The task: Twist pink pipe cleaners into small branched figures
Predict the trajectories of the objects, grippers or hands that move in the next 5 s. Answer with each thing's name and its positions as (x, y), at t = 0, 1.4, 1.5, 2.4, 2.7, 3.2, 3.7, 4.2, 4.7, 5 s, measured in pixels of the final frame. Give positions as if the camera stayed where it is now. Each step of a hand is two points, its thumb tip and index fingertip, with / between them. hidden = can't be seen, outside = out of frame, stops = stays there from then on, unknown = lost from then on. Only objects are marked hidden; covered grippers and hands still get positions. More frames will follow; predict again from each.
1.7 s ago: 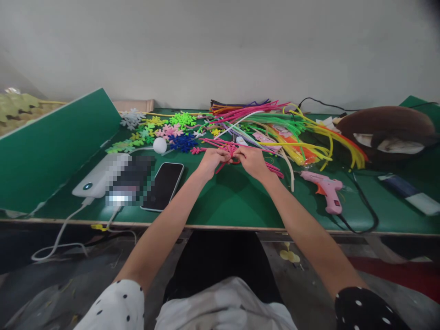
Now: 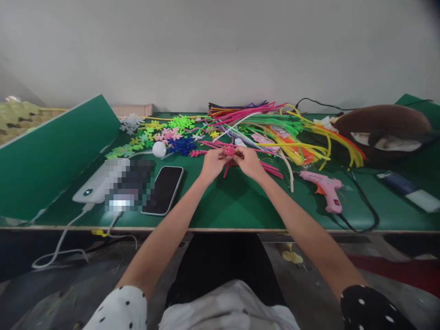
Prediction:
pink pipe cleaner branched figure: (230, 154) (220, 163) (221, 160) (229, 154) (225, 155) (224, 148) (230, 150) stops
left hand: (232, 158)/(230, 158) (227, 156)/(226, 157) (227, 154)/(225, 157) (226, 154)/(226, 159) (228, 159)/(225, 160) (220, 146)/(221, 153) (229, 152)/(228, 156) (232, 154)/(229, 154) stops
right hand: (234, 157)/(231, 157) (226, 165)/(224, 170) (226, 160)/(225, 165) (229, 158)/(232, 158) (230, 159)/(225, 163) (223, 147)/(224, 154) (231, 154)/(233, 157) (231, 150)/(232, 153) (229, 151)/(231, 154) (227, 158)/(231, 154)

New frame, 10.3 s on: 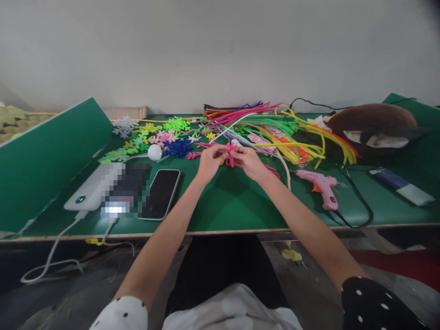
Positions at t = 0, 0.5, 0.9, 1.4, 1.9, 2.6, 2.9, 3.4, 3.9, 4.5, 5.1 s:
left hand: (229, 155)/(231, 150) (228, 156)/(231, 155) (226, 157)/(230, 156) (226, 156)/(230, 153) (228, 157)/(232, 158) (229, 157)/(233, 160) (231, 159)/(233, 160) (230, 160)/(231, 163) (229, 158)/(232, 159) (226, 160)/(228, 163) (228, 159)/(228, 162)
right hand: (227, 152)/(232, 155) (231, 157)/(233, 156) (229, 158)/(232, 158) (228, 159)/(230, 154) (231, 160)/(232, 159) (231, 160)/(233, 159) (232, 159)/(236, 159) (231, 161)/(234, 161) (232, 158)/(235, 159) stops

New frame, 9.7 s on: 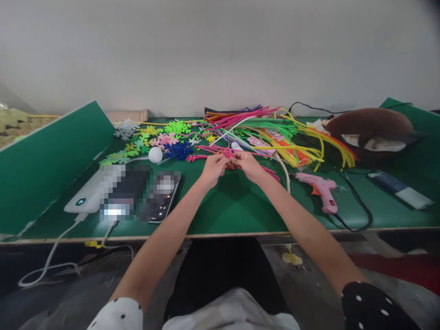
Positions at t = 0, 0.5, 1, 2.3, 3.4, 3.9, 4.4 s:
left hand: (229, 160)/(227, 165) (226, 156)/(226, 164) (227, 158)/(229, 160) (233, 157)/(229, 158) (227, 157)/(228, 161) (227, 158)/(228, 161) (229, 151)/(230, 155)

